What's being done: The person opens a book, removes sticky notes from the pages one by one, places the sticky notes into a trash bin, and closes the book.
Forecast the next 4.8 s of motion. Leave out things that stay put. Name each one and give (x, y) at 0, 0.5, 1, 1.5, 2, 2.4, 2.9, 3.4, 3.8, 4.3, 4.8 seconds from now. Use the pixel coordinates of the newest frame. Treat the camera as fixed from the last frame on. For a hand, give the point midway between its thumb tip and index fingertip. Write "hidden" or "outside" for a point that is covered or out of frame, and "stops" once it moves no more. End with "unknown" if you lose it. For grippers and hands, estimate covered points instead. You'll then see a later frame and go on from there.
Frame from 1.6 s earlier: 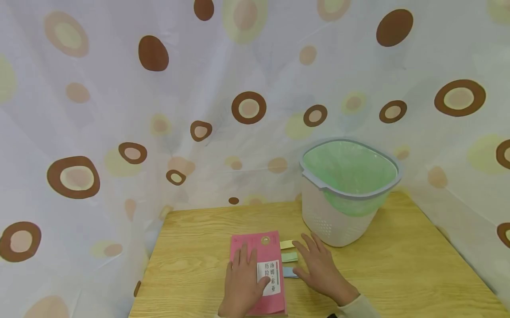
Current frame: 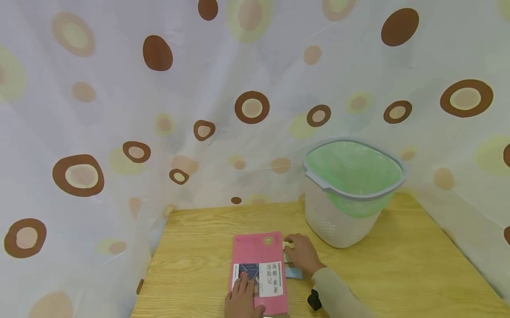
pink paperback book: (259, 272) (259, 272) (259, 272) (258, 272) (255, 272) (255, 272) (253, 270) (241, 269) (237, 271) stops
left hand: (265, 287) (264, 287) (265, 287) (265, 286) (259, 268) (266, 267) (243, 265) (242, 278) (235, 278) (245, 285) (248, 286)
right hand: (289, 241) (286, 242) (287, 244) (281, 233) (259, 240) (253, 235) (261, 264) (254, 286) (256, 287) stops

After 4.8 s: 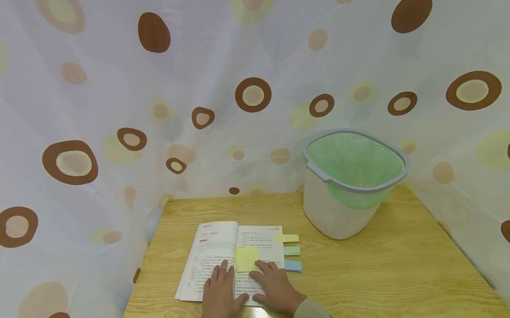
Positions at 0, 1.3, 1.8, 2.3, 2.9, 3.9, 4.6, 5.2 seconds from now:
narrow yellow sticky tab: (287, 238) (283, 237) (280, 238) (279, 237) (280, 238) (278, 223) (362, 164) (371, 159)
right hand: (255, 280) (292, 231) (286, 234) (286, 233) (286, 234) (280, 221) (360, 168) (370, 161)

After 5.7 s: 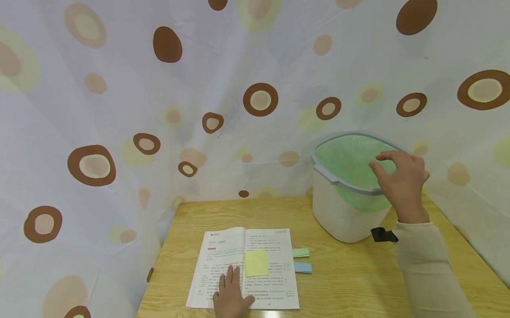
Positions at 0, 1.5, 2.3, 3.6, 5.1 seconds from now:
right hand: (375, 160) (263, 253) (263, 257) (265, 257) (274, 251)

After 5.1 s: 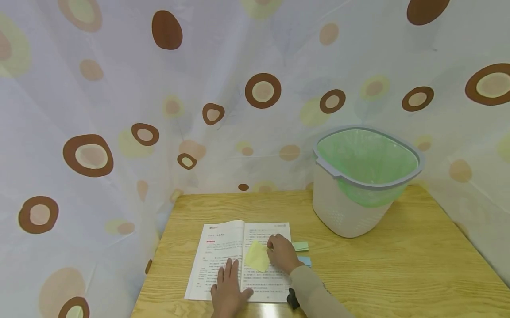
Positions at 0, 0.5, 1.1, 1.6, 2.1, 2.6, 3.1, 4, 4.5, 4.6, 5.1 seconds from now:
square yellow sticky note: (257, 256) (257, 255) (259, 235) (271, 210) (298, 187) (352, 159) (368, 161) (368, 169) (369, 174) (371, 179) hidden
right hand: (274, 246) (274, 245) (277, 230) (295, 207) (325, 183) (377, 159) (390, 160) (387, 164) (385, 168) (385, 166) (384, 176)

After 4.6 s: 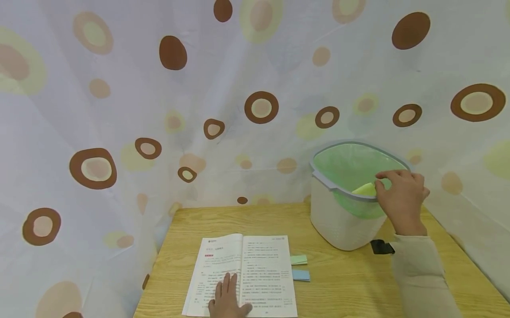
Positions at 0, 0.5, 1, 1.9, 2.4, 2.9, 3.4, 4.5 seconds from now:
right hand: (379, 177) (376, 186) (327, 222) (291, 258) (290, 258) (291, 257) (291, 257) (282, 251)

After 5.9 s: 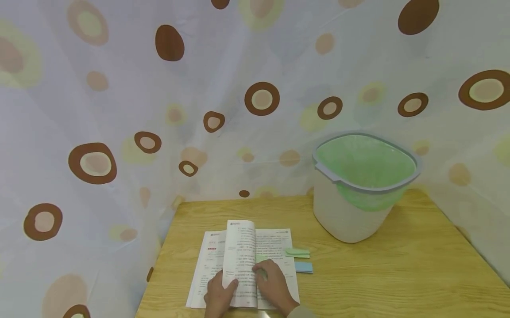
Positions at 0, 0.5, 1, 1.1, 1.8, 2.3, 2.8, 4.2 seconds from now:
left hand: (238, 269) (244, 269) (249, 274) (251, 275) stops
right hand: (259, 267) (253, 279) (255, 287) (255, 287) (265, 272) (283, 251) (301, 241) (299, 248)

